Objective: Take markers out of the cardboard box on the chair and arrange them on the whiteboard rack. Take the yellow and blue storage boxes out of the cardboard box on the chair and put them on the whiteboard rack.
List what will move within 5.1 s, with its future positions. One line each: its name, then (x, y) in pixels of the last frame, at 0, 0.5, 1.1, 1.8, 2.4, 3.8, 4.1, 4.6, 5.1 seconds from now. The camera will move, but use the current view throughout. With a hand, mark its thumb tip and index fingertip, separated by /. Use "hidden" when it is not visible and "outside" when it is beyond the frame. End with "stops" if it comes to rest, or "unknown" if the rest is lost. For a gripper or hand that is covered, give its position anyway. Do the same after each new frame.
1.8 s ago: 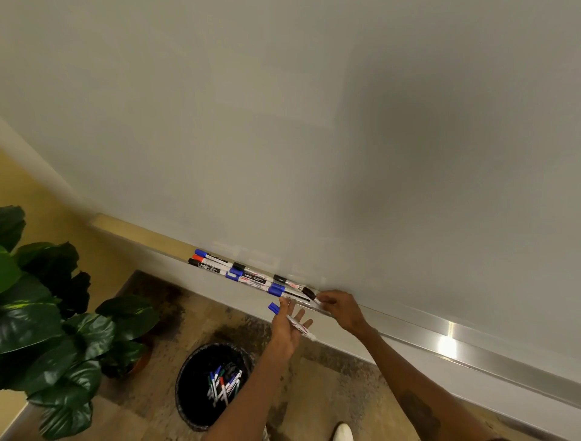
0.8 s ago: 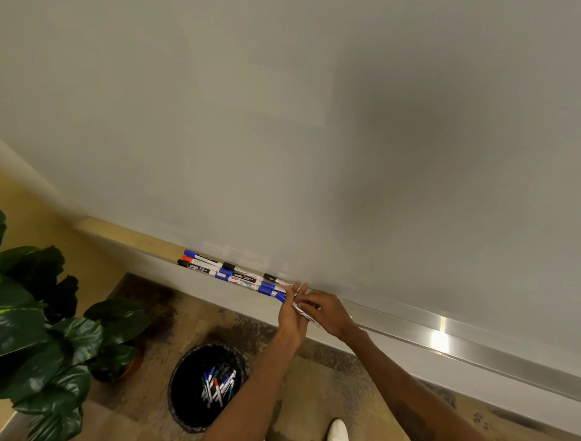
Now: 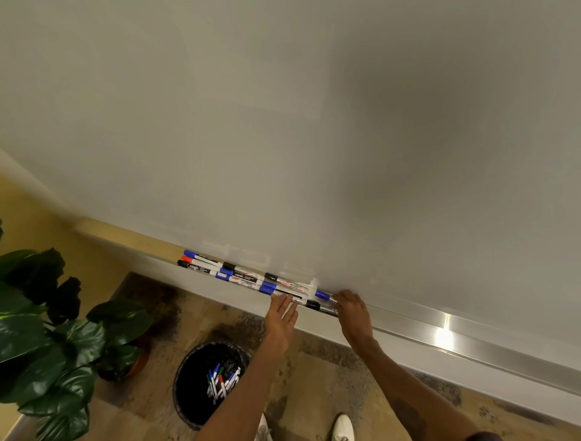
left hand: (275, 295)/(289, 296) (269, 297)/(283, 298) (254, 297)/(267, 298) (280, 306)/(281, 304) (377, 382)/(365, 342) outside outside outside outside
right hand: (340, 317)/(334, 303) (319, 306)/(317, 295) (284, 307)/(287, 286) (299, 316)/(308, 296) (384, 391)/(398, 366) outside outside outside outside

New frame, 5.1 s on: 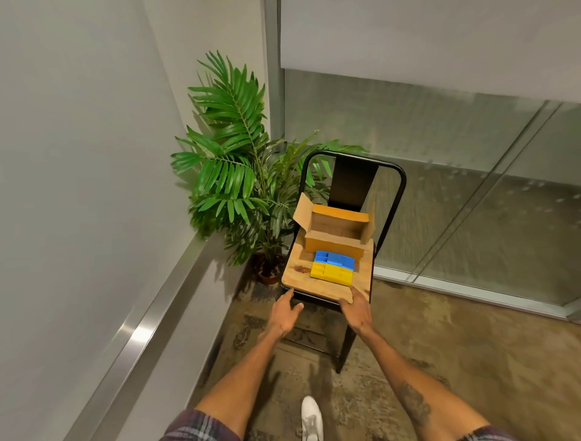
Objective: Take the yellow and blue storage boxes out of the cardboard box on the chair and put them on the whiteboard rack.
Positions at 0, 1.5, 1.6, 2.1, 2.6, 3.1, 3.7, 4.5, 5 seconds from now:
yellow storage box: (331, 274) (286, 286) (273, 294) (155, 429) outside outside outside outside hidden
left hand: (302, 304)/(291, 288) (271, 300)/(271, 288) (257, 312)/(260, 299) outside outside unknown
right hand: (341, 299)/(346, 287) (304, 288)/(304, 282) (291, 297)/(290, 289) (193, 406)/(185, 396) outside outside outside outside outside

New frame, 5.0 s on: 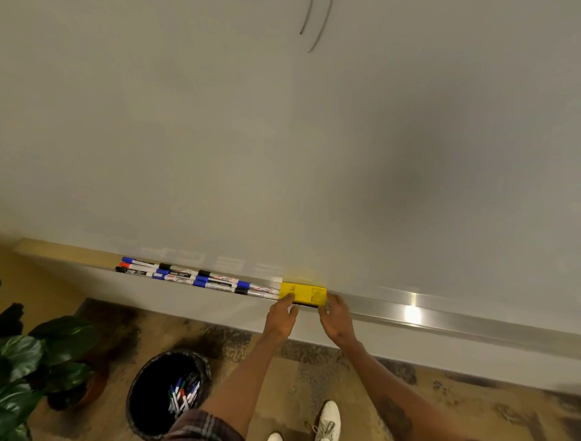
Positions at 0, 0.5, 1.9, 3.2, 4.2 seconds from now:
left hand: (297, 306)/(293, 293) (354, 341)/(351, 314) outside outside outside
right hand: (322, 306)/(325, 295) (365, 334)/(378, 319) outside outside outside

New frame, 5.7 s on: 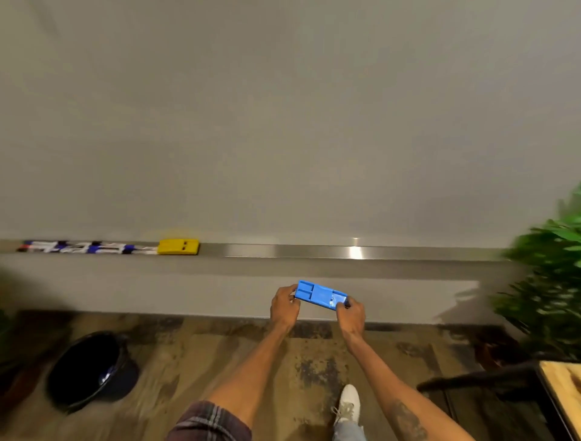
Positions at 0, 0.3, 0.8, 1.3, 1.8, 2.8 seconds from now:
blue storage box: (320, 295) (273, 282) (221, 252) (219, 244) (219, 246) (212, 246)
left hand: (294, 301)/(295, 286) (244, 295)/(244, 279) (198, 266)/(195, 253) (198, 253)/(196, 243) (200, 251)/(198, 246) (178, 247)/(181, 241)
right hand: (342, 306)/(344, 302) (290, 287)/(292, 282) (237, 255)/(235, 253) (231, 246)/(228, 244) (228, 247)/(228, 245) (213, 250)/(222, 244)

